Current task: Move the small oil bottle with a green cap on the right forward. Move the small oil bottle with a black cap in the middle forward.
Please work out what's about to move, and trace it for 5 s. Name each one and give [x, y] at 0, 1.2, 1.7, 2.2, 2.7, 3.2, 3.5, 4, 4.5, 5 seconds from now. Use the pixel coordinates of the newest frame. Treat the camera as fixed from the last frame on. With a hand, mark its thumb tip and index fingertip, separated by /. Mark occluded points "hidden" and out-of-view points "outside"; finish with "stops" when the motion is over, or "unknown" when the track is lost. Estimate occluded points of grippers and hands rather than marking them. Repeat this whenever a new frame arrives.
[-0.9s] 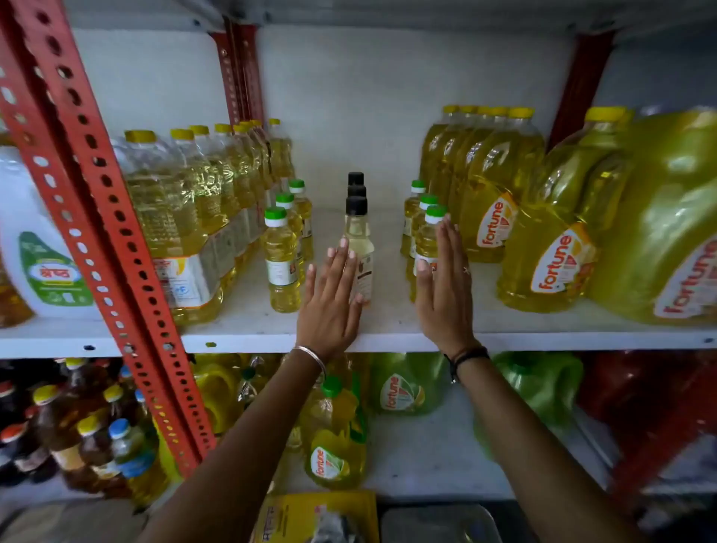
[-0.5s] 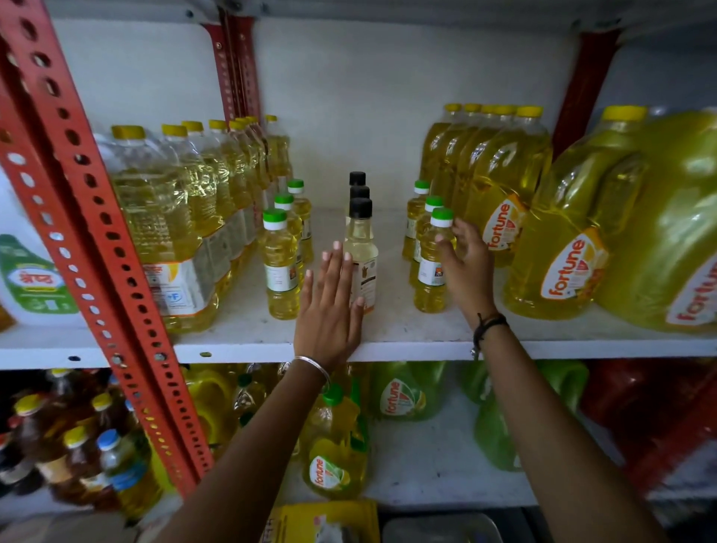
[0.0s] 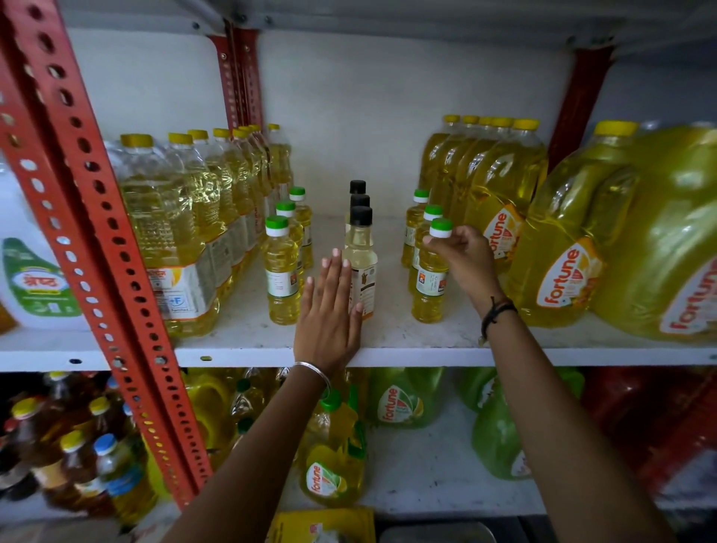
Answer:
small oil bottle with green cap: [432, 274] [448, 292] [451, 294] [454, 288] stops
small oil bottle with black cap: [361, 264] [361, 264] [361, 264] [361, 264] [361, 264] [361, 269] [363, 273] [361, 272] [362, 273] [366, 286]
left hand: [356, 298]/[340, 258] [357, 298]/[341, 259] [358, 298]/[342, 259] [334, 300]/[319, 259] [313, 307]/[304, 264] stops
right hand: [424, 238]/[438, 236] [445, 253]/[447, 245] [448, 253]/[453, 246] [473, 239]/[497, 231] [362, 241]/[372, 225] [356, 242]/[364, 232] [350, 237]/[372, 232] [352, 239]/[366, 233] [355, 243]/[363, 242] [359, 252]/[372, 248]

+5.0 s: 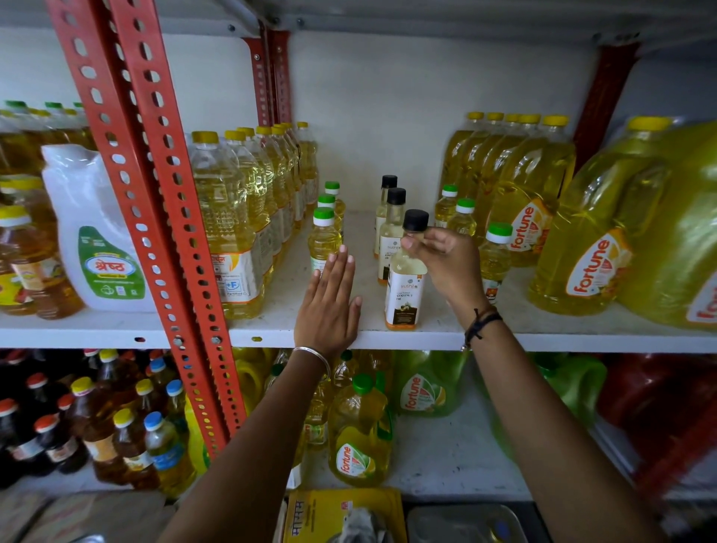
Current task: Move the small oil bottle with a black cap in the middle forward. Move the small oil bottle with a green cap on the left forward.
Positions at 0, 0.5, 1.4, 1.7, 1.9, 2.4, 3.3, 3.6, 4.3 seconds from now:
small oil bottle with green cap: [323, 253] [323, 253] [323, 253] [325, 262] [325, 263] [320, 265] [316, 268] [314, 275] [314, 277]
left hand: [357, 293]/[346, 255] [357, 293]/[347, 255] [274, 291]/[256, 251] stops
right hand: [402, 240]/[412, 238] [398, 245]/[413, 234] [323, 232]/[337, 216] [317, 230]/[326, 220] [313, 227]/[323, 223] [307, 228]/[321, 225] [303, 229]/[314, 229] stops

